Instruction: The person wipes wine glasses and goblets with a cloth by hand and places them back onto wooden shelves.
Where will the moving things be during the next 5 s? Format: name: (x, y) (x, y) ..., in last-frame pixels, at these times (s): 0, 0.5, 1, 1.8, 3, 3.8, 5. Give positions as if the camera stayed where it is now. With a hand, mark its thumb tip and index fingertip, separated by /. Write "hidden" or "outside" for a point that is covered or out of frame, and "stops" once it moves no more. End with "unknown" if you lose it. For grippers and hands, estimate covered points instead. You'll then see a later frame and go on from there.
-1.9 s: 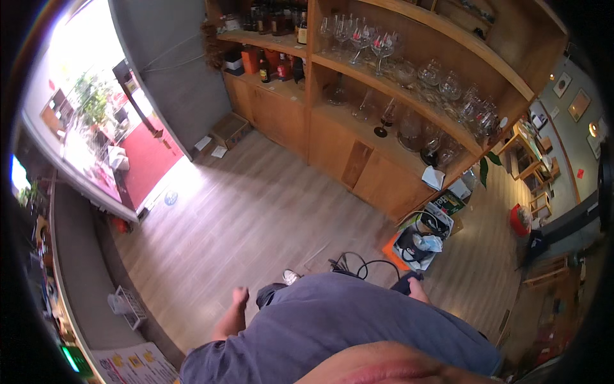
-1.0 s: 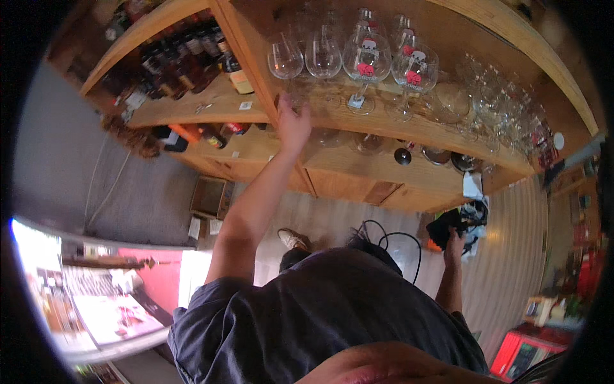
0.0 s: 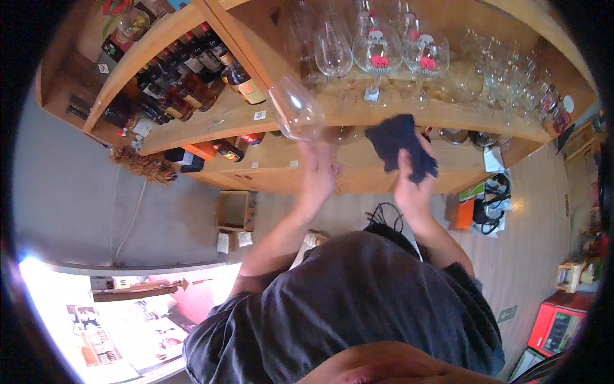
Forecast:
dark blue cloth: (397, 144) (356, 129) (371, 121) (375, 181) (364, 204) (387, 212) (390, 207)
clear wine glass: (299, 115) (330, 126) (342, 122) (337, 175) (318, 192) (330, 214) (305, 183)
left hand: (324, 141)/(325, 135) (354, 163)/(352, 155) (352, 164)/(358, 162) (351, 179)/(332, 148) (311, 193)/(301, 171) (333, 245)/(308, 187) (305, 188)/(285, 160)
right hand: (402, 152)/(410, 134) (345, 148)/(354, 106) (342, 150)/(345, 124) (368, 190)/(374, 157) (369, 226)/(359, 203) (405, 200)/(387, 195) (392, 219)/(395, 206)

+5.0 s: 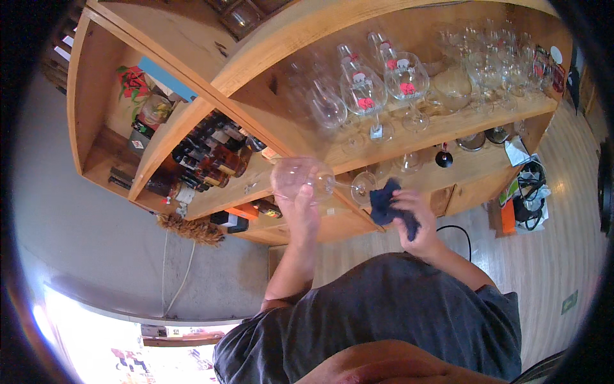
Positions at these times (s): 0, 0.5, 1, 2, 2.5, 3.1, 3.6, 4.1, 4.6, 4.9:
dark blue cloth: (391, 206) (371, 205) (407, 211) (412, 210) (420, 209) (424, 207) (423, 213) (423, 214) (434, 219) (424, 193)
clear wine glass: (312, 180) (322, 178) (253, 169) (238, 126) (243, 124) stops
clear wine glass: (330, 110) (330, 110) (330, 110) (330, 110) (330, 110) (330, 110) (330, 110) (330, 110) (339, 94) (338, 131)
left hand: (307, 187)/(287, 158) (314, 184)/(302, 153) (234, 176)/(228, 142) (238, 117)/(228, 117) (242, 114)/(230, 112) (250, 112)/(240, 108) (251, 116)/(235, 112) (352, 134)/(330, 117) (349, 111)/(345, 105) (348, 152)/(351, 155)
right hand: (393, 219)/(396, 206) (377, 226)/(367, 212) (409, 205)/(414, 197) (416, 203)/(421, 199) (423, 204)/(428, 199) (429, 202)/(431, 196) (431, 206)/(433, 201) (429, 207)/(433, 205) (442, 210)/(443, 208) (429, 191)/(424, 184)

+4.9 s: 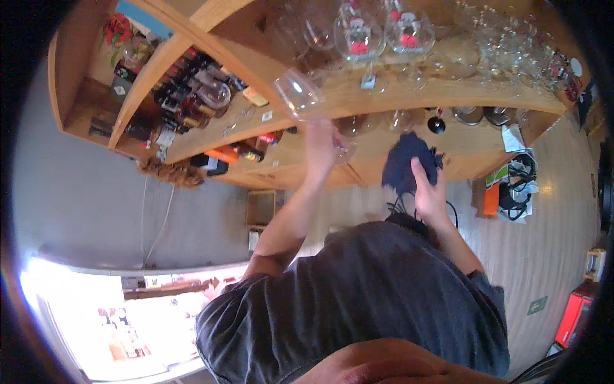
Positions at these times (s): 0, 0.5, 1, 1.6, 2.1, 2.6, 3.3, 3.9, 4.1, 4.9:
dark blue cloth: (408, 164) (317, 179) (307, 214) (315, 239) (276, 267) (370, 194) (405, 145) (379, 183) (372, 163) (310, 172)
clear wine glass: (305, 100) (307, 152) (248, 233) (275, 238) (224, 265) (276, 274) (267, 181) (356, 193) (333, 171) (247, 174)
left hand: (326, 120)/(329, 122) (336, 188)/(336, 171) (258, 239)/(292, 241) (279, 244)/(302, 227) (237, 264)/(234, 226) (308, 270)/(284, 249) (225, 196)/(229, 154) (368, 223)/(347, 169) (357, 192)/(312, 149) (223, 173)/(229, 167)
right hand: (413, 162)/(409, 154) (319, 202)/(308, 178) (307, 215)/(292, 222) (282, 260)/(292, 232) (286, 272)/(262, 267) (368, 206)/(367, 193) (402, 172)/(403, 145) (368, 180)/(363, 175) (372, 165)/(369, 144) (321, 187)/(300, 177)

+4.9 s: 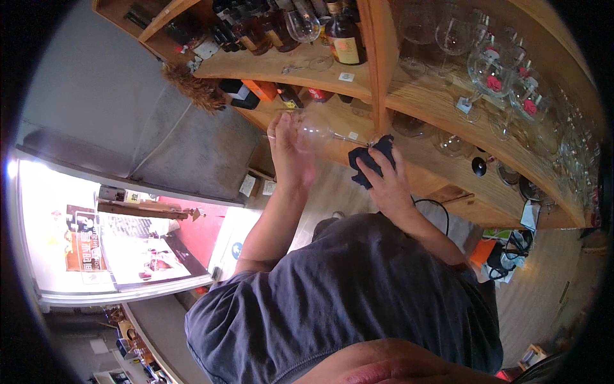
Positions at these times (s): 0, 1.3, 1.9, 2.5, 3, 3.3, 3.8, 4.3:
dark blue cloth: (371, 160) (386, 192) (428, 197) (468, 219) (469, 215) (493, 205) (481, 190) (507, 191)
clear wine glass: (309, 133) (253, 33) (248, 30) stops
clear wine glass: (418, 26) (418, 26) (418, 26) (403, 17) (401, 32) (441, 91) (473, 161) (512, 195)
left hand: (282, 121)/(286, 114) (259, 20)/(242, 19) (331, 87)/(307, 67) (404, 48)/(396, 43) (408, 60)/(408, 62) (431, 133)/(432, 130) (436, 198)/(443, 193) (454, 209)/(455, 210)
right hand: (374, 180)/(361, 161) (380, 206)/(386, 183) (422, 210)/(431, 190) (458, 230)/(473, 214) (459, 228)/(476, 210) (476, 211)/(498, 198) (458, 203)/(488, 180) (479, 215)/(490, 180)

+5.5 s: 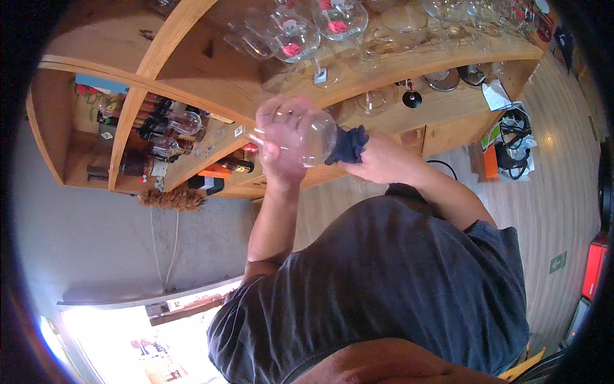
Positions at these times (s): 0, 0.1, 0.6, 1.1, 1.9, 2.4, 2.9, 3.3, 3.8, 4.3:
dark blue cloth: (347, 145) (349, 142) (358, 128) (359, 154) (308, 171) (311, 185) (335, 192) (327, 189) (357, 183) (367, 174)
clear wine glass: (302, 138) (301, 139) (269, 142) (311, 196) (194, 205) (159, 169) (164, 157) (160, 158) (162, 157) (156, 166)
left hand: (266, 145)/(276, 97) (271, 150)/(275, 99) (244, 168)/(232, 116) (339, 227)/(313, 171) (186, 217)/(180, 190) (150, 168)/(149, 170) (155, 154)/(153, 156) (153, 156)/(151, 157) (156, 154)/(153, 160) (183, 169)/(171, 172)
right hand: (344, 167)/(340, 143) (343, 163)/(340, 140) (365, 124)/(355, 114) (350, 158)/(346, 151) (299, 166)/(302, 163) (305, 182)/(311, 177) (330, 188)/(338, 183) (323, 184)/(327, 181) (353, 175)/(360, 173) (364, 167)/(367, 166)

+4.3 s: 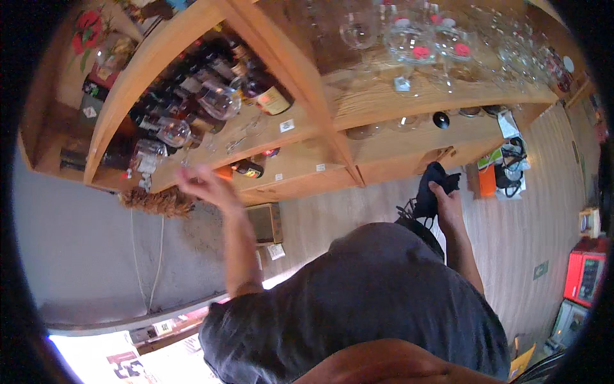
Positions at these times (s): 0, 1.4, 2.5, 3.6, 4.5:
dark blue cloth: (433, 189) (412, 181) (379, 283) (387, 267) (410, 165)
clear wine glass: (359, 33) (378, 169) (376, 289) (372, 283) (373, 190)
left hand: (205, 162)/(183, 165) (397, 180)/(400, 180) (382, 300)/(391, 298) (365, 290)/(348, 239) (360, 204)/(300, 167)
right hand: (433, 183)/(430, 181) (412, 173)/(400, 171) (390, 294)/(381, 253) (379, 285)/(375, 246) (421, 155)/(403, 152)

